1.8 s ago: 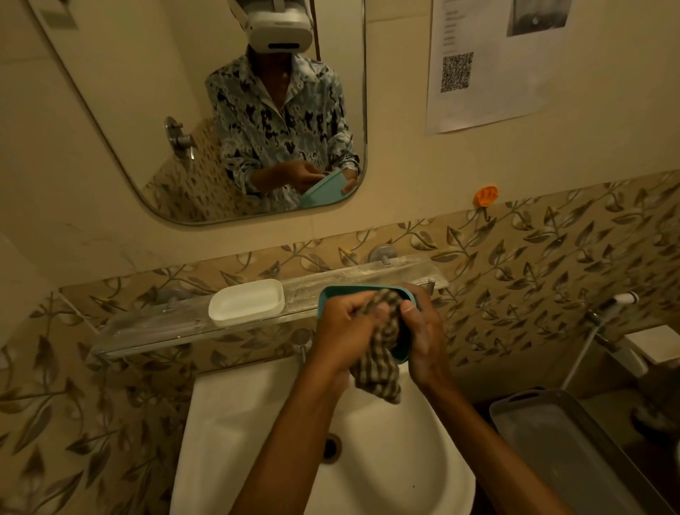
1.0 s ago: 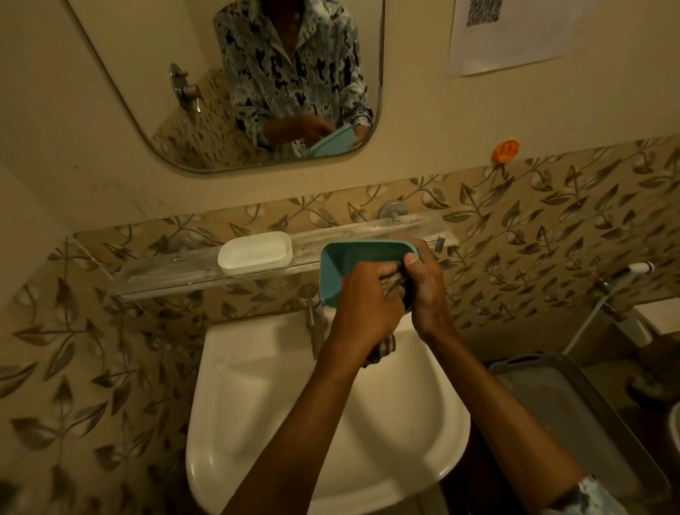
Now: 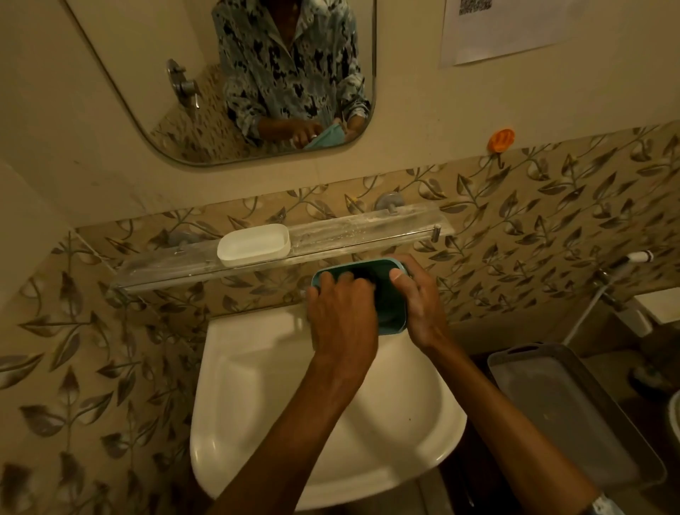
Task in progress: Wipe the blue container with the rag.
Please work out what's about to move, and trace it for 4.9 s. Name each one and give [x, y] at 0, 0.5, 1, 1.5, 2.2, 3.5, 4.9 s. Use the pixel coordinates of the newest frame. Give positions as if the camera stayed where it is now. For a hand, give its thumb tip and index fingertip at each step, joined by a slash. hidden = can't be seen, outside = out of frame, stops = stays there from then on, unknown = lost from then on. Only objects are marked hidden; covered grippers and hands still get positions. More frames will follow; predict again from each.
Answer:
blue plastic container: [367, 293] [357, 313] [355, 319] [369, 316] [377, 313] [374, 330] [379, 336]
checkered rag: [374, 349] [370, 361] [343, 329] [376, 328] [403, 388] [398, 381] [414, 395]
left hand: [374, 306]/[366, 284] [383, 331]/[392, 331] [342, 353]/[356, 319] [375, 353]/[390, 325] [407, 339]/[416, 333] [401, 363]/[413, 345] [419, 375]/[425, 363]
right hand: [392, 269]/[376, 260] [386, 291]/[372, 282] [382, 291]/[367, 279] [399, 290]/[384, 278] [401, 292]/[390, 279] [398, 310]/[387, 298] [406, 317]/[391, 306]

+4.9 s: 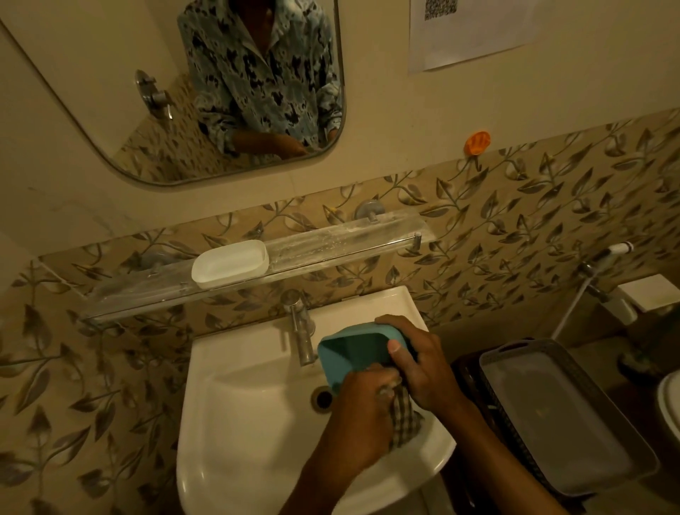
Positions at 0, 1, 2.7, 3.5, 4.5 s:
checkered rag: [402, 414] [395, 416] [369, 390] [357, 414] [351, 405]
left hand: [406, 393]/[412, 379] [394, 359]/[392, 358] [373, 400]/[384, 382] [362, 373]/[366, 355] [350, 366]/[365, 349]
right hand: [389, 333]/[374, 321] [396, 355]/[383, 333] [385, 334]/[372, 327] [369, 343]/[362, 335] [373, 342]/[357, 329]

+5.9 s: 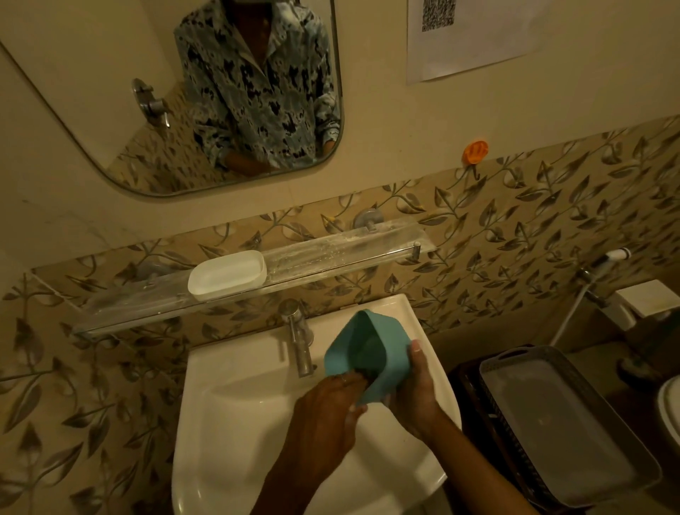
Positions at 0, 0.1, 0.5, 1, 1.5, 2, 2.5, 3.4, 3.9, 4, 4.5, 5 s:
blue plastic container: [369, 356] [367, 357] [363, 382] [372, 377] [379, 377] [387, 384] [383, 388] [382, 369] [379, 354] [382, 351] [374, 361] [360, 352]
checkered rag: [361, 379] [347, 374] [349, 409] [380, 457] [392, 443] [395, 471] [391, 417] [399, 442] [292, 415] [262, 414] [258, 339] [254, 340]
left hand: [373, 406]/[373, 371] [350, 434]/[371, 396] [351, 408]/[363, 365] [374, 399]/[379, 375] [386, 395]/[384, 377] [401, 431]/[428, 403] [388, 423]/[396, 395] [388, 406]/[377, 374] [295, 413]/[328, 388] [268, 406]/[294, 391] [253, 339]/[250, 333] [280, 369]/[281, 352]
right hand: [413, 341]/[371, 335] [423, 336]/[359, 340] [382, 347]/[348, 341] [385, 352]/[360, 342] [398, 361]/[367, 349] [409, 352]/[376, 343] [401, 355]/[371, 347] [399, 348]/[374, 338] [408, 331]/[381, 327] [419, 330]/[387, 323] [415, 345]/[382, 334] [398, 331]/[355, 329]

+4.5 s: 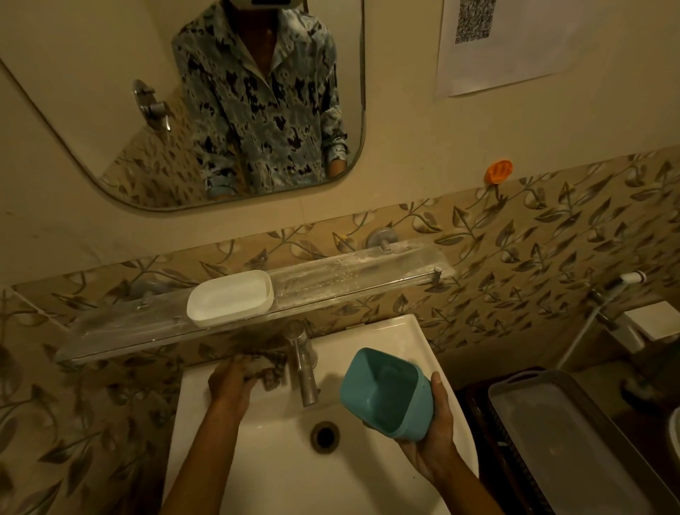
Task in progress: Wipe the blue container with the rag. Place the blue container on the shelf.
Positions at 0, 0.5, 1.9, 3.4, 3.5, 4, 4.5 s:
blue plastic container: [387, 394] [371, 384] [319, 256] [314, 268] stops
left hand: [253, 363]/[250, 356] [283, 399]/[284, 379] [303, 280]/[271, 233] [263, 420]/[258, 400] [257, 413]/[240, 392] [276, 388]/[262, 361] [268, 372]/[262, 358]
right hand: [432, 378]/[397, 366] [416, 365]/[368, 359] [348, 272]/[349, 232] [367, 371]/[367, 350] [363, 387]/[363, 366] [335, 414]/[337, 398] [312, 413]/[317, 400]

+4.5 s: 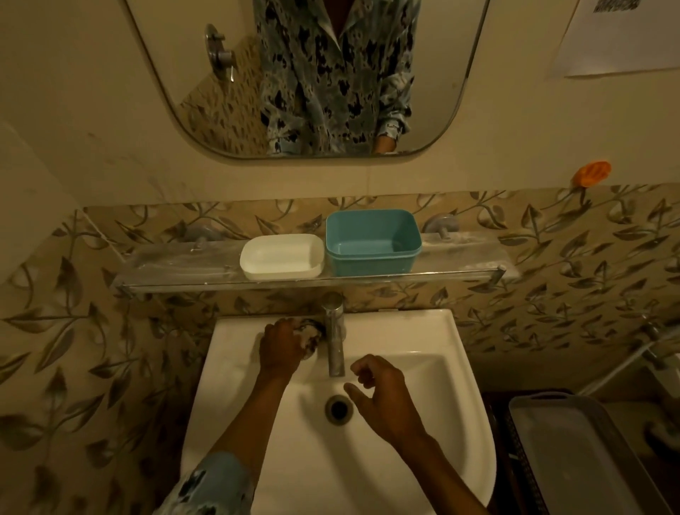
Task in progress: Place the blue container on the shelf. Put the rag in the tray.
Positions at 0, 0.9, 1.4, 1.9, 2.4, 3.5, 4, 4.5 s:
checkered rag: [304, 336] [340, 464] [445, 464] [615, 466] [653, 453] [596, 447] [578, 472] [592, 479]
left hand: [299, 337]/[294, 322] [324, 408]/[345, 390] [470, 419]/[453, 389] [557, 394]/[582, 406] [599, 410]/[607, 412] [582, 476]/[580, 469] outside unknown
right hand: [342, 385]/[349, 373] [366, 390]/[362, 380] [448, 411]/[448, 383] [603, 450]/[608, 417] [671, 441]/[666, 429] [644, 485]/[636, 487] outside outside

